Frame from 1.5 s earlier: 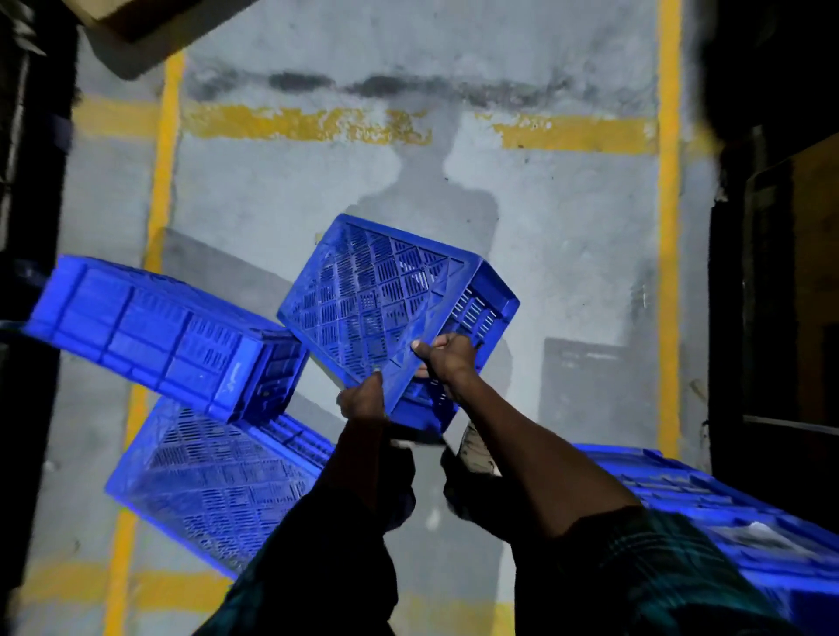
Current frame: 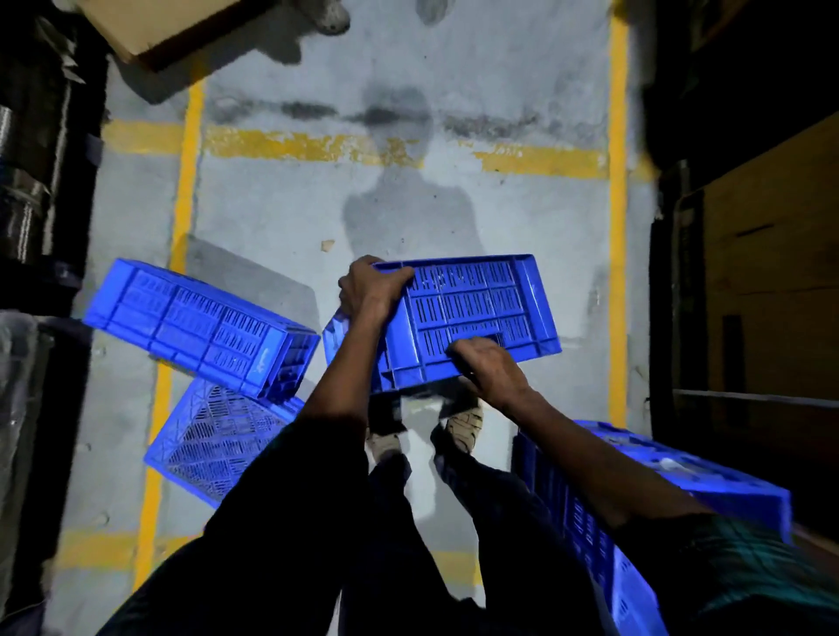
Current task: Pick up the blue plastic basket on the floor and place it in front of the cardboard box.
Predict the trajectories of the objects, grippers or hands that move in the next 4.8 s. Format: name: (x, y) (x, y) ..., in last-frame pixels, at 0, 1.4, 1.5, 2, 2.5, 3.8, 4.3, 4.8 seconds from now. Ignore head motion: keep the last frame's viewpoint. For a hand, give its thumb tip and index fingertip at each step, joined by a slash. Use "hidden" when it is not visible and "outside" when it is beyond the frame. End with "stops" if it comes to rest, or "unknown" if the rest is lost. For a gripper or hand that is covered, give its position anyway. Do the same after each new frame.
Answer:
blue plastic basket: (446, 321) outside outside outside outside outside outside outside
left hand: (416, 266)/(394, 263) (741, 533)/(779, 484) (749, 551)/(775, 480) outside/(732, 628) (830, 627)/(767, 582) (820, 590)/(829, 561) (769, 568)/(770, 552) (759, 560)/(753, 543)
right hand: (466, 379)/(462, 355) outside outside outside outside outside outside outside

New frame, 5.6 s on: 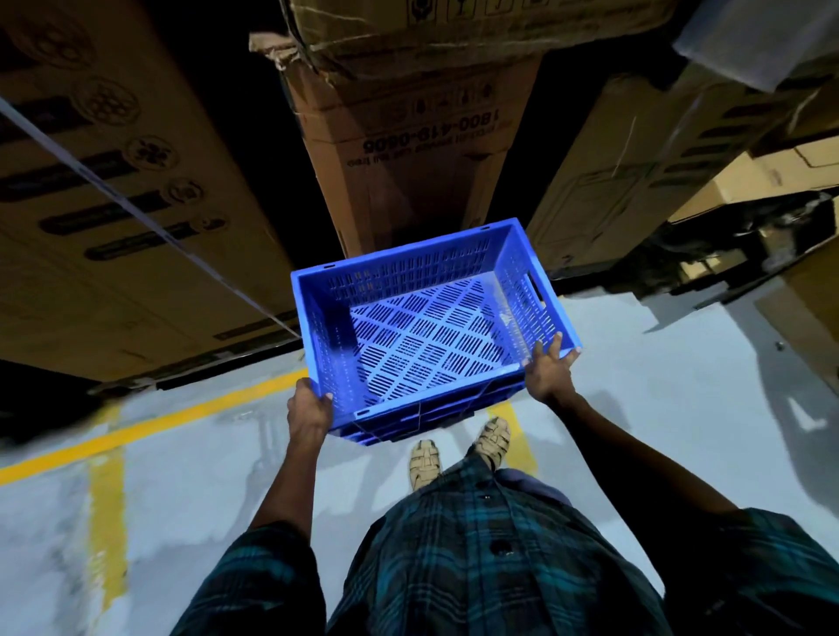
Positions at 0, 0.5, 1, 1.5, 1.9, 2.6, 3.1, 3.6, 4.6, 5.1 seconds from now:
blue plastic basket: (430, 330) (431, 338) (477, 277) stops
left hand: (327, 397)/(314, 391) (451, 409)/(429, 378) (668, 574)/(675, 555) outside outside outside outside outside outside outside
right hand: (527, 365)/(540, 344) (556, 434)/(564, 403) outside outside outside outside outside outside outside outside

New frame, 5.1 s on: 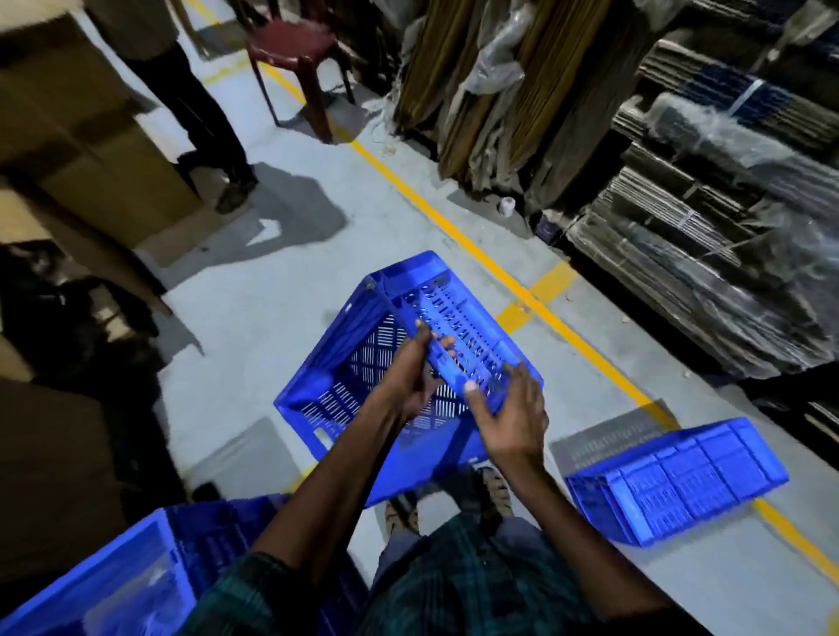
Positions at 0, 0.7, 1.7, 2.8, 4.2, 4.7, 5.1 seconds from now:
blue plastic basket: (409, 374) (470, 391) (409, 447) outside outside outside outside
left hand: (424, 322)/(442, 336) (371, 380)/(411, 376) (201, 621)/(214, 631) outside outside outside outside
right hand: (468, 388)/(503, 372) (509, 380)/(501, 350) (580, 360)/(564, 333) (194, 487)/(187, 484) outside outside outside

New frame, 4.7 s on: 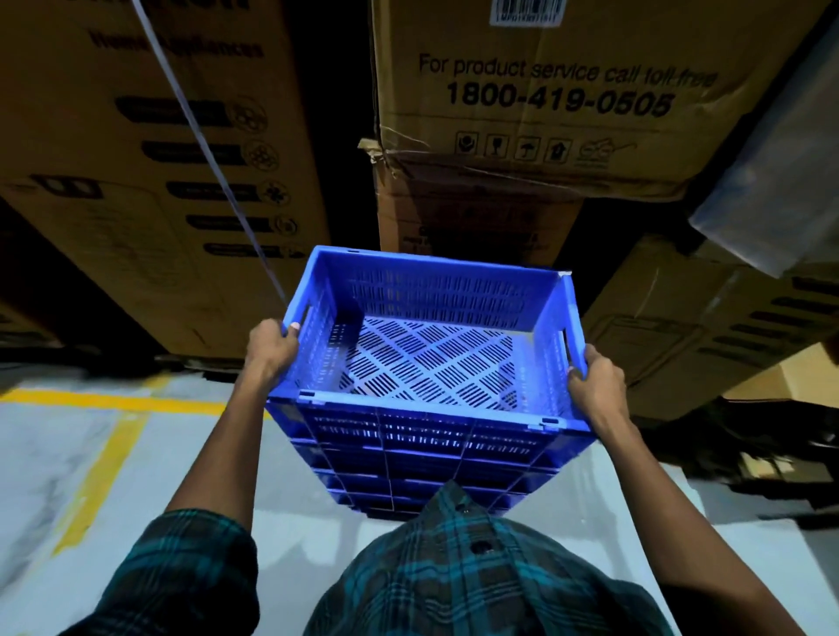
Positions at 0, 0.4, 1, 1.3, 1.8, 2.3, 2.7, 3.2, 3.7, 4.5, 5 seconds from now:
blue plastic basket: (430, 354) (425, 354) (414, 356) (411, 365) stops
left hand: (294, 325)/(287, 346) (315, 333)/(292, 319) (391, 414)/(405, 365) (426, 449)/(442, 414) (443, 625)/(482, 622) outside outside outside outside outside outside
right hand: (576, 370)/(579, 358) (556, 386)/(574, 381) (508, 417)/(525, 399) (513, 484)/(542, 452) outside outside outside outside outside outside outside

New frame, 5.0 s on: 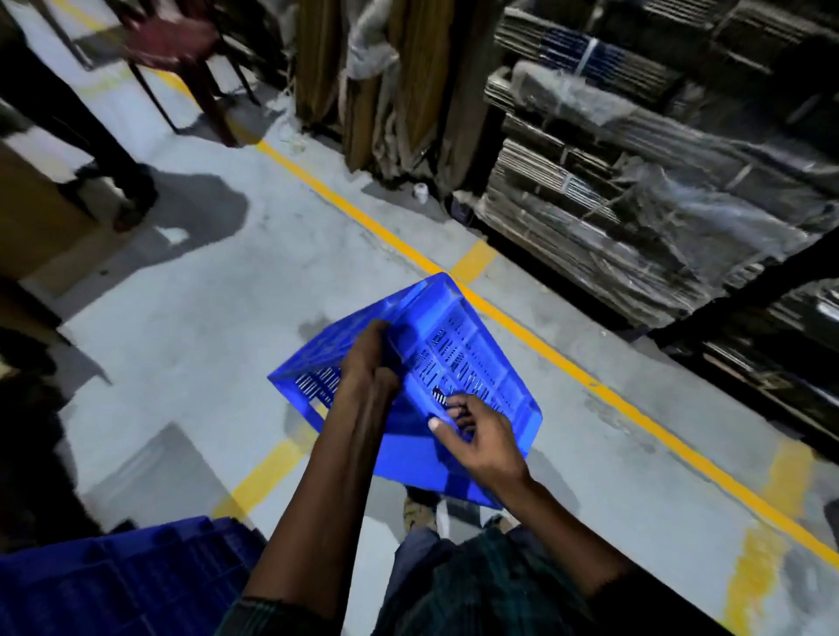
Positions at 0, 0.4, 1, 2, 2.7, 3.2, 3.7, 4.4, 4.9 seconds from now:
blue plastic basket: (413, 387) (401, 388) (420, 405) (297, 558) (244, 551) outside outside outside outside
left hand: (395, 326)/(403, 323) (361, 300)/(364, 302) (278, 512)/(276, 538) outside outside unknown
right hand: (432, 422)/(445, 405) (416, 407)/(422, 394) (461, 391)/(458, 370) (308, 353)/(329, 353) (85, 342)/(79, 335) outside outside outside outside

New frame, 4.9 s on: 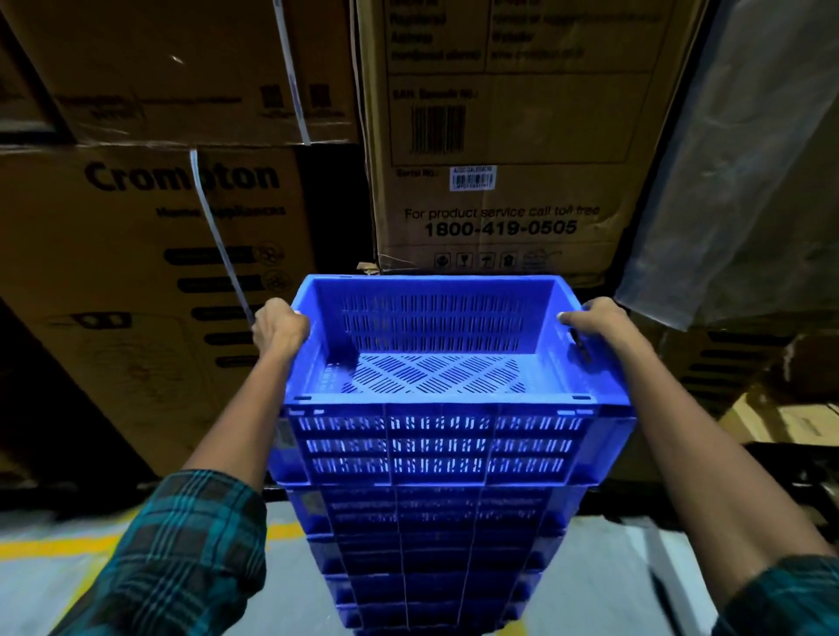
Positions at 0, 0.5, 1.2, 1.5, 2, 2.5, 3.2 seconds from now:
left hand: (291, 320)/(284, 325) (294, 324)/(293, 327) (297, 322)/(287, 325) (292, 329)/(283, 326) (292, 330)/(283, 323) (296, 329)/(289, 327) (429, 420)/(410, 390)
right hand: (557, 318)/(575, 328) (589, 334)/(585, 333) (585, 333)/(583, 337) (584, 337)/(584, 343) (579, 336)/(586, 337) (576, 336)/(583, 339) (510, 388)/(517, 386)

